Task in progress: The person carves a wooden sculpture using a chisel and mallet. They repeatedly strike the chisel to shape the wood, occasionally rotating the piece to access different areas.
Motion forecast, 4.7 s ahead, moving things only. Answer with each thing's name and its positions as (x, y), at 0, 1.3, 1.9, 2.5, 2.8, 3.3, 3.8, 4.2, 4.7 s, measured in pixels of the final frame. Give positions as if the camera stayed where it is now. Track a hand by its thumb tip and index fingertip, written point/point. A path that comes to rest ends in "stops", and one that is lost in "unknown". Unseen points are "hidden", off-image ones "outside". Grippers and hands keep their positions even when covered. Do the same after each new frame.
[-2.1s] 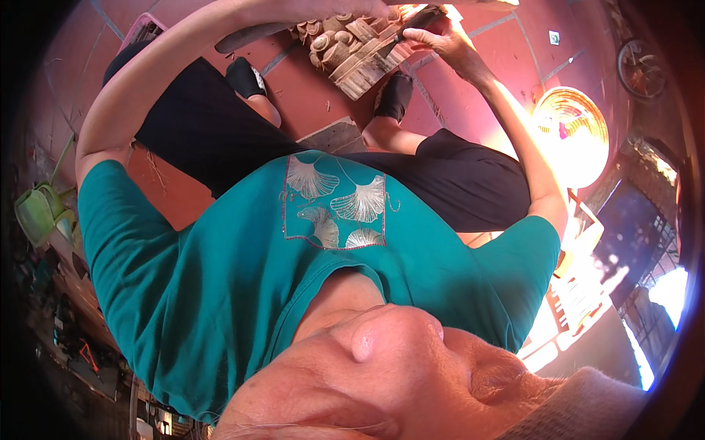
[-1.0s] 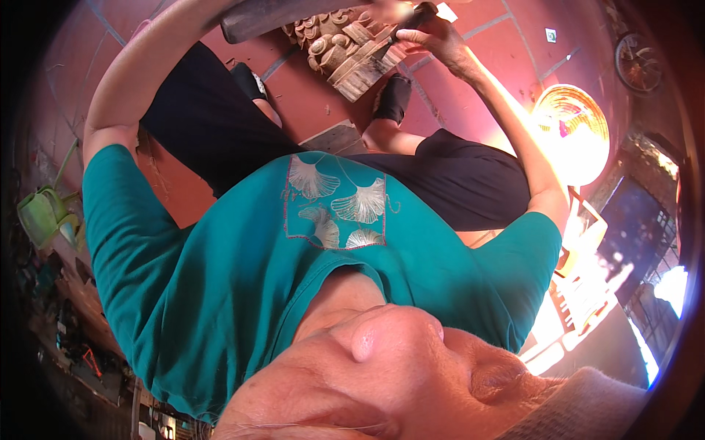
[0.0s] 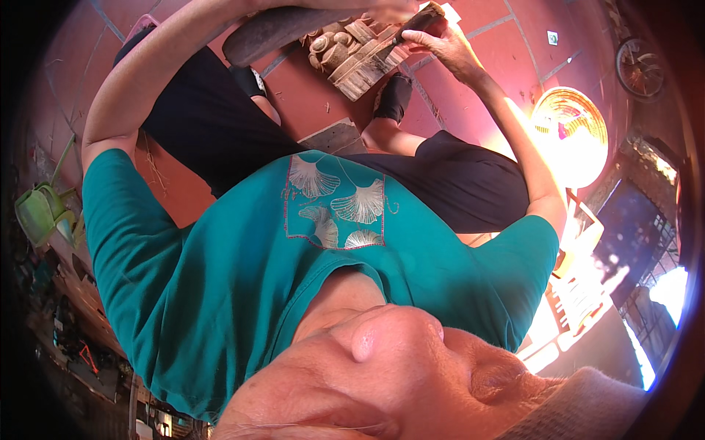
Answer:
long wooden mallet stick: (319, 13) (325, 14) (322, 17) (325, 16) (334, 13) (309, 12) (318, 16) (323, 17) (325, 1)
dark-handled chisel: (411, 27) (407, 33) (409, 29) (408, 29) (400, 38) (408, 27) (404, 29) stops
left hand: (407, 0)/outside (393, 18)/outside (406, 2)/outside (395, 16)/outside (373, 19)/outside outside outside (386, 17)/outside outside
right hand: (405, 33)/(402, 20) (404, 35)/(402, 24) (405, 32)/(400, 23) (407, 33)/(402, 18) (396, 43)/(394, 37) (406, 33)/(401, 21) (400, 37)/(397, 28) (397, 41)/(393, 32) (403, 38)/(403, 28)

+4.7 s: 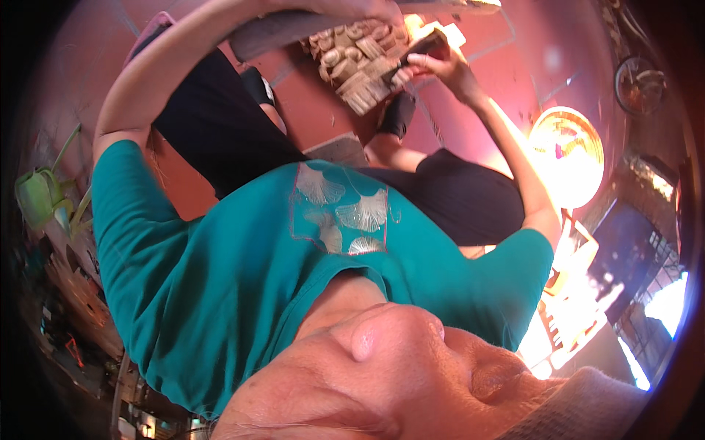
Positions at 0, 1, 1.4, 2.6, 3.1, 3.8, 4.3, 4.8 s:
long wooden mallet stick: (347, 15) (348, 21) (332, 45) (317, 59) (318, 60) (319, 64) (280, 32) (276, 39)
dark-handled chisel: (412, 55) (403, 35) (384, 45) (409, 37) (389, 46) (404, 28) (427, 2) outside
left hand: (395, 15)/outside (387, 16)/(378, 28) (355, 49)/(353, 43) (337, 66)/(331, 64) (338, 66)/(330, 64) (338, 70)/(331, 65) (301, 27)/(294, 28) (295, 32)/(290, 35)
right hand: (412, 58)/(413, 48) (396, 45)/(393, 31) (379, 57)/(378, 48) (399, 45)/(402, 39) (379, 59)/(379, 49) (393, 41)/(399, 32) (410, 8)/(413, 2) outside

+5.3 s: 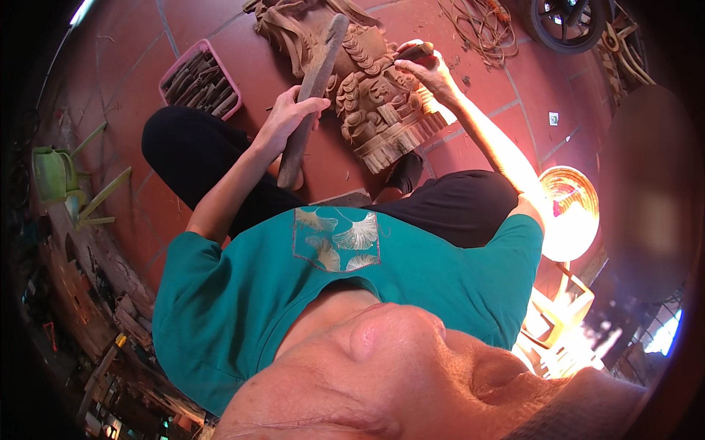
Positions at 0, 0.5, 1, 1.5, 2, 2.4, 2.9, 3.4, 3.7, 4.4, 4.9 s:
long wooden mallet stick: (311, 97) (316, 95) (338, 74) (341, 84) (337, 52) (342, 54) (336, 70) (338, 68) stops
dark-handled chisel: (409, 55) (398, 48) (394, 47) (397, 50) (388, 47) (388, 48) (399, 57) stops
left hand: (327, 101)/(319, 99) (333, 105)/(323, 98) (356, 97)/(342, 75) (355, 107)/(336, 81) (348, 78)/(331, 41) (355, 80)/(337, 42) (353, 90)/(332, 65) (353, 89)/(337, 55) stops
right hand: (398, 61)/(398, 51) (389, 55)/(394, 50) (384, 56)/(389, 43) (387, 54)/(390, 42) (381, 55)/(384, 44) (380, 55)/(387, 52) stops

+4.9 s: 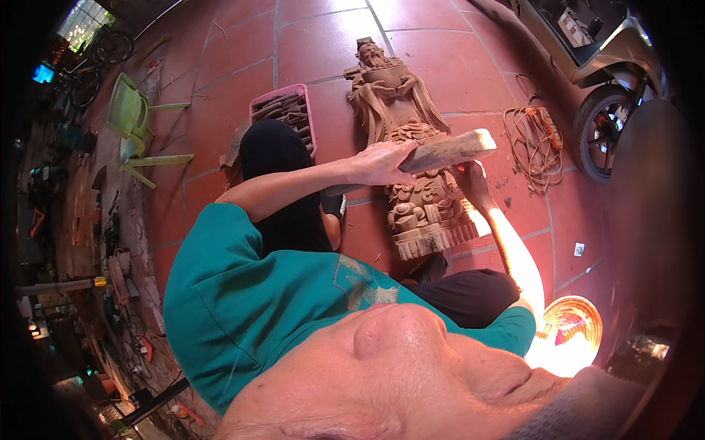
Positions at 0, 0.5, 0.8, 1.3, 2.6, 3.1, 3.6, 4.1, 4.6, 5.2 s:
long wooden mallet stick: (409, 161) (409, 161) (410, 159) (413, 151) (415, 146) (403, 139) (405, 135) (413, 134) stops
dark-handled chisel: (460, 167) (460, 167) (460, 166) (461, 159) (452, 151) (472, 149) (452, 139) (449, 143) (455, 150) (445, 150)
left hand: (413, 183)/(413, 147) (412, 183)/(412, 148) (413, 183)/(411, 150) (411, 172)/(412, 146) (425, 166)/(416, 141) (416, 157)/(407, 137) (416, 154)/(411, 132) (419, 155)/(411, 129) (419, 160)/(412, 131) (423, 161)/(417, 128)
right hand: (445, 162)/(451, 159) (446, 163)/(451, 159) (447, 162)/(454, 159) (463, 146)/(456, 150) (444, 157)/(453, 153) (463, 152)/(466, 151) (441, 148)/(450, 147) (441, 150)/(448, 144) (440, 150)/(449, 147) (439, 154)/(449, 151)

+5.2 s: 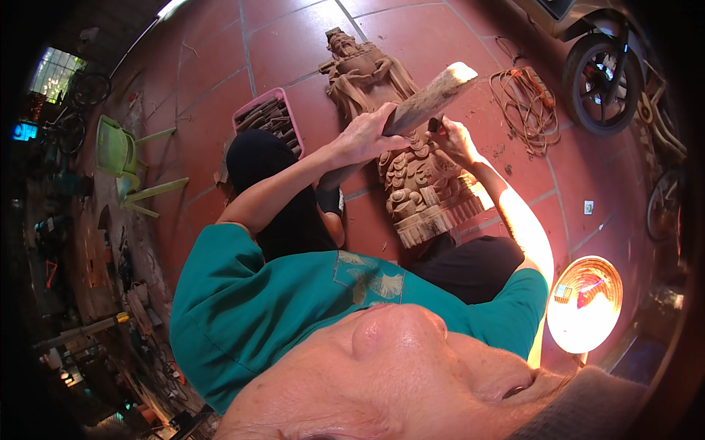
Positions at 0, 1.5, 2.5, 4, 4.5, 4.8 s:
left hand: (408, 145)/(396, 112) (404, 155)/(396, 119) (402, 157)/(387, 129) (402, 150)/(390, 121) (404, 140)/(388, 111) (403, 154)/(392, 123)

